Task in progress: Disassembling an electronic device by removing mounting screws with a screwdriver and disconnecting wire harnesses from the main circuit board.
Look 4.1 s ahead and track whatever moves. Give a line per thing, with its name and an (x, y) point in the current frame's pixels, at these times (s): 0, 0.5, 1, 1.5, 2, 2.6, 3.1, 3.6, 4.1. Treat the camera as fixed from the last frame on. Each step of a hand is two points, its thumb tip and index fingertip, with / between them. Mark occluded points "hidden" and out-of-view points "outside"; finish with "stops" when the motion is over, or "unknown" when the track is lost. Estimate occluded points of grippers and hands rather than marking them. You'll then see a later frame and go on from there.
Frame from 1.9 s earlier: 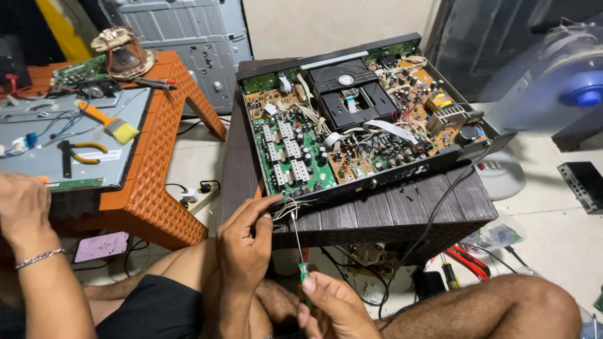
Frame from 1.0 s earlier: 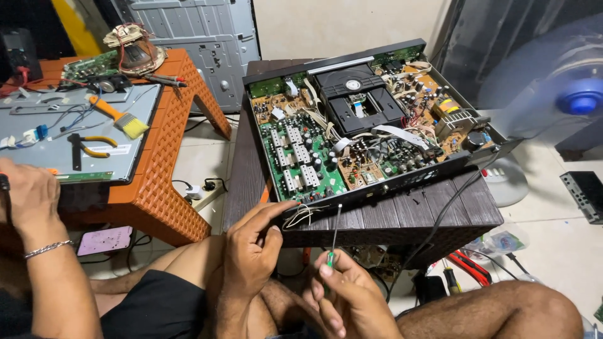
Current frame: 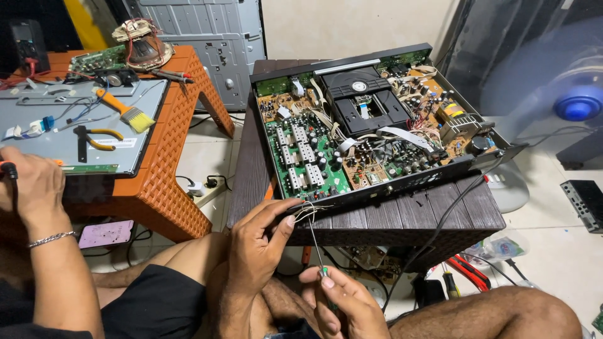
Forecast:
green-handled screwdriver: (324, 271) (326, 270) (326, 266) (330, 261) (322, 254) (326, 264) (321, 241) (321, 263) (326, 261)
left hand: (292, 220)/(299, 201) (293, 220)/(299, 203) (292, 220)/(300, 202) (289, 224)/(299, 202) (286, 231)/(301, 203) (293, 229)/(300, 205) (290, 226)/(301, 203) (291, 225)/(300, 202) (289, 230)/(301, 203)
right hand: (329, 280)/(305, 277) (335, 270)/(306, 271) (337, 260)/(315, 264) (336, 255)/(316, 253) (325, 257)/(312, 247) (326, 245)/(307, 248) (322, 251)/(314, 242) (320, 249)/(309, 247) (320, 249)/(313, 249)

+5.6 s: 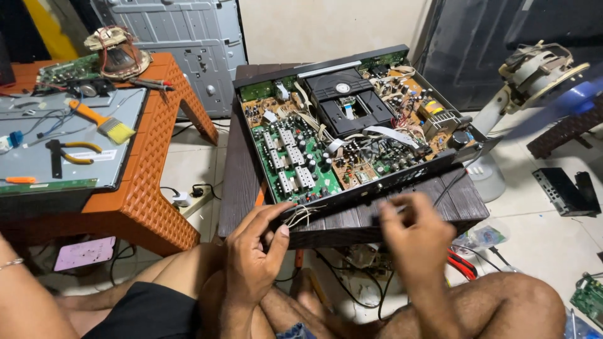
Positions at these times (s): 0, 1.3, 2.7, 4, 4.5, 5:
green-handled screwdriver: hidden (336, 283) (390, 248) (373, 254) stops
left hand: (284, 230)/(291, 205) (307, 214)/(305, 208) (301, 221)/(301, 195) (339, 196)/(341, 190) stops
right hand: (385, 207)/(389, 204) (349, 299)/(322, 273) (398, 260)/(381, 260) (382, 251)/(375, 274) stops

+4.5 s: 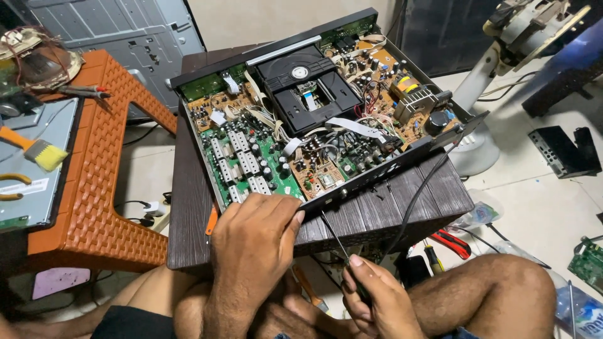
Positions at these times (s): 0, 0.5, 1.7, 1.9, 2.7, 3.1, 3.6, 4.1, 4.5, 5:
green-handled screwdriver: (351, 264) (351, 263) (350, 263) (350, 263) (350, 262) (346, 260) (343, 252) (354, 255) (374, 255) (374, 270)
right hand: (360, 259)/(353, 286) (360, 259)/(355, 285) (359, 259)/(355, 286) (359, 259)/(355, 287) (360, 259)/(354, 287) (359, 254)/(348, 278) (340, 264)/(338, 266) (347, 256)/(344, 247) (365, 257)/(353, 231) (385, 294)/(368, 262)

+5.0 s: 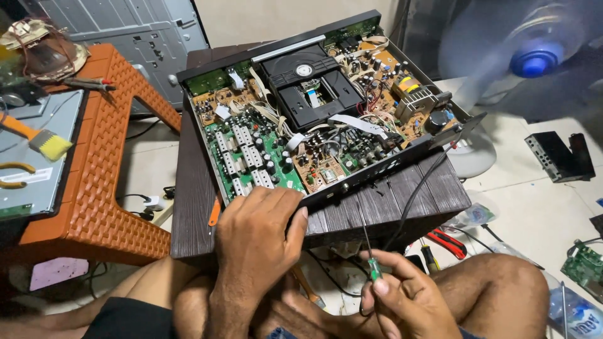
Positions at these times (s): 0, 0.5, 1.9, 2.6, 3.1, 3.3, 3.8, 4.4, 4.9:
green-handled screwdriver: (372, 263) (354, 255) (353, 254) (355, 249) (360, 248) (363, 245) (365, 251) (355, 249) (351, 251)
right hand: (383, 286)/(367, 256) (368, 264)/(342, 252) (370, 259)/(339, 252) (358, 258)/(349, 247) (360, 259)/(360, 238) (365, 254)/(366, 238) (362, 257)/(366, 239) (364, 255)/(359, 239) (360, 250)/(355, 243)

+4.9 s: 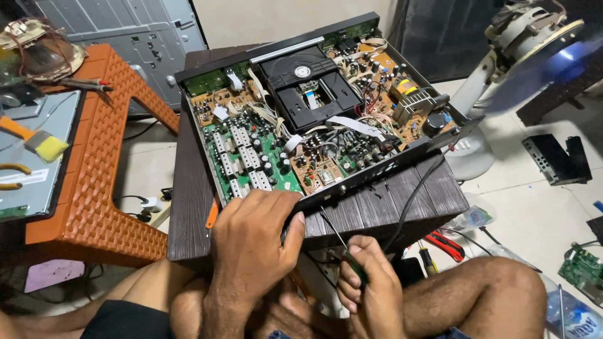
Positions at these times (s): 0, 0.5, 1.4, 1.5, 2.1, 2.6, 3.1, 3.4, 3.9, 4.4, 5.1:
green-handled screwdriver: (349, 252) (351, 253) (356, 250) (358, 249) (353, 252) (360, 256) (369, 262) (404, 236) (387, 236) (393, 243) (409, 242)
small black screw: hidden hidden hidden hidden (322, 211) (324, 218) (325, 227) (368, 199) (350, 199) (356, 203) (374, 200)
right hand: (357, 252)/(353, 244) (345, 261)/(346, 253) (358, 259)/(363, 244) (361, 257)/(365, 241) (349, 265)/(359, 242) (359, 265)/(359, 249) (370, 267)/(368, 257) (403, 246)/(403, 235) (384, 241)/(384, 231) (386, 254)/(388, 235) (406, 251)/(407, 235)

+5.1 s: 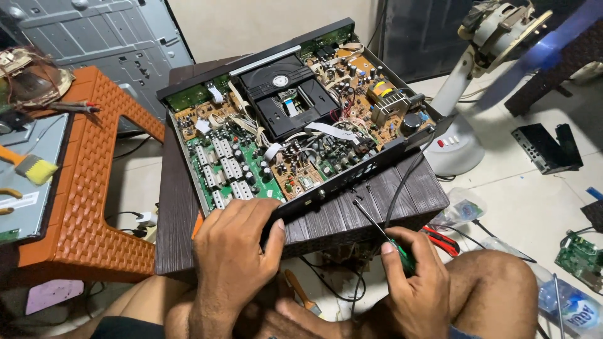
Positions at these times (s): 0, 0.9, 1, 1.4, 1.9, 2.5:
green-handled screwdriver: (391, 242) (403, 238) (406, 237) (404, 236) (431, 265) (399, 265)
small black screw: (355, 202) (365, 201) (370, 199) hidden hidden hidden
left hand: (276, 222)/(276, 205) (281, 226)/(273, 194) (289, 229)/(279, 190) (364, 239)/(378, 197) (365, 235)/(377, 198) (328, 217)/(338, 183)
right hand: (388, 251)/(389, 235) (398, 249)/(400, 232) (401, 248)/(403, 230) (401, 249)/(404, 229) (429, 275)/(427, 258) (406, 278)/(392, 258)

